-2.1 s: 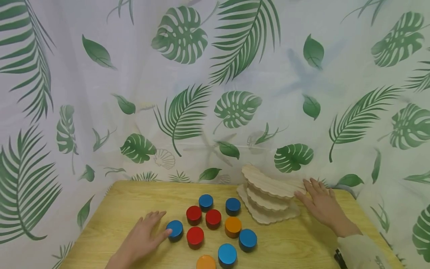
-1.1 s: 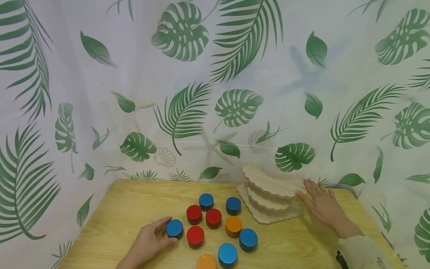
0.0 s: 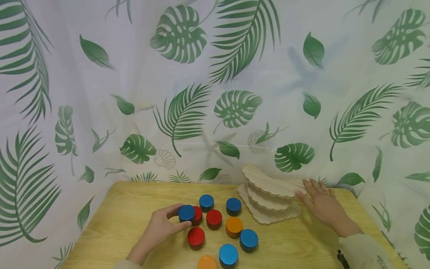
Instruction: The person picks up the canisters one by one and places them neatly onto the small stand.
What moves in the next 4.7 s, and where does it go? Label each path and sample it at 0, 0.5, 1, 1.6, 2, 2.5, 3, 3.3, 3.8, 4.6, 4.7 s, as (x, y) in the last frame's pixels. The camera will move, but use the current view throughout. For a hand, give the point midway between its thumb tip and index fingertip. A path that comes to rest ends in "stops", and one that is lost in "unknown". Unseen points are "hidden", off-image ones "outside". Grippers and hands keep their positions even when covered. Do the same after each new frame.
blue metal canister: (187, 214) (214, 199) (234, 189) (259, 185) (272, 180) (285, 179) (288, 179) (289, 180) (293, 179) stops
left hand: (199, 206) (223, 193) (242, 185) (263, 181) (275, 177) (288, 176) (290, 176) (292, 177) (295, 175) (279, 172) (275, 172)

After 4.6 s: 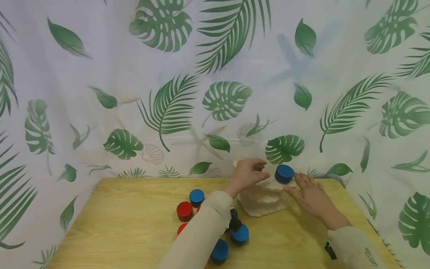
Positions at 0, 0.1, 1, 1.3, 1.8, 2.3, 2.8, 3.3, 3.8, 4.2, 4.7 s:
red metal canister: (185, 211) (185, 211) (185, 211) (185, 211) (185, 211) (185, 211) (184, 211) (184, 210) (182, 206) (184, 204) (196, 197)
left hand: (270, 166) (266, 166) (211, 176) (199, 184) (192, 194) (193, 200) (194, 201) (194, 203) (192, 199) (194, 196) (204, 191)

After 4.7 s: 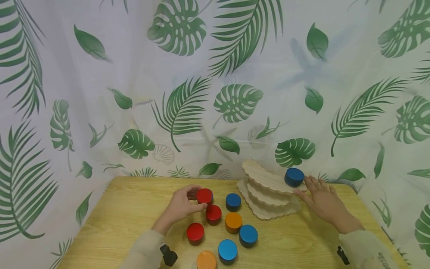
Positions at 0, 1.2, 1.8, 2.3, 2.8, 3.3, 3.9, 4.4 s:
red metal canister: (205, 197) (236, 182) (255, 177) (268, 177) (276, 178) (280, 177) (276, 174) (276, 175)
left hand: (213, 191) (242, 178) (259, 173) (271, 174) (279, 174) (282, 174) (278, 170) (278, 171)

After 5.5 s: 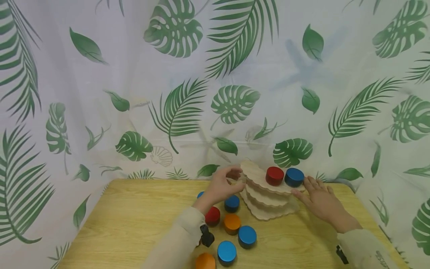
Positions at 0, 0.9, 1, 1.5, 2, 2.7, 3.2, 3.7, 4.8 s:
blue metal canister: (200, 195) (200, 195) (200, 195) (200, 195) (203, 199) (203, 198) (202, 199) (205, 193) (232, 177)
left hand: (248, 174) (219, 183) (216, 185) (211, 188) (211, 192) (212, 193) (212, 193) (215, 188) (239, 174)

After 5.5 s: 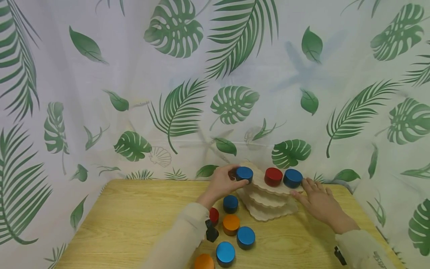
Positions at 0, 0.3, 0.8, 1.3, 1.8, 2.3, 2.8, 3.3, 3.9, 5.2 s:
blue metal canister: (245, 175) (248, 174) (252, 174) (255, 172) stops
left hand: (249, 171) (253, 171) (257, 170) (258, 168) (259, 167) (259, 168) (260, 168) (257, 168) (236, 183) (202, 215)

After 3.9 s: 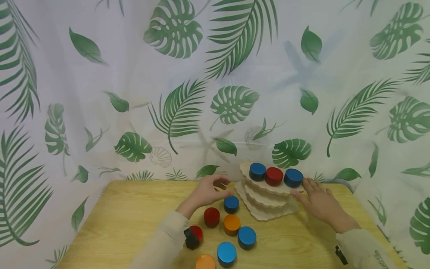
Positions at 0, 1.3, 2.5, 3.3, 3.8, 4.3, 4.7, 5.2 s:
red metal canister: (196, 235) (196, 235) (193, 234) (193, 231) (196, 212) (208, 192) (221, 181) (229, 171)
left hand: (237, 183) (202, 216) (203, 223) (203, 220) (207, 203) (217, 184) (229, 175) (236, 167)

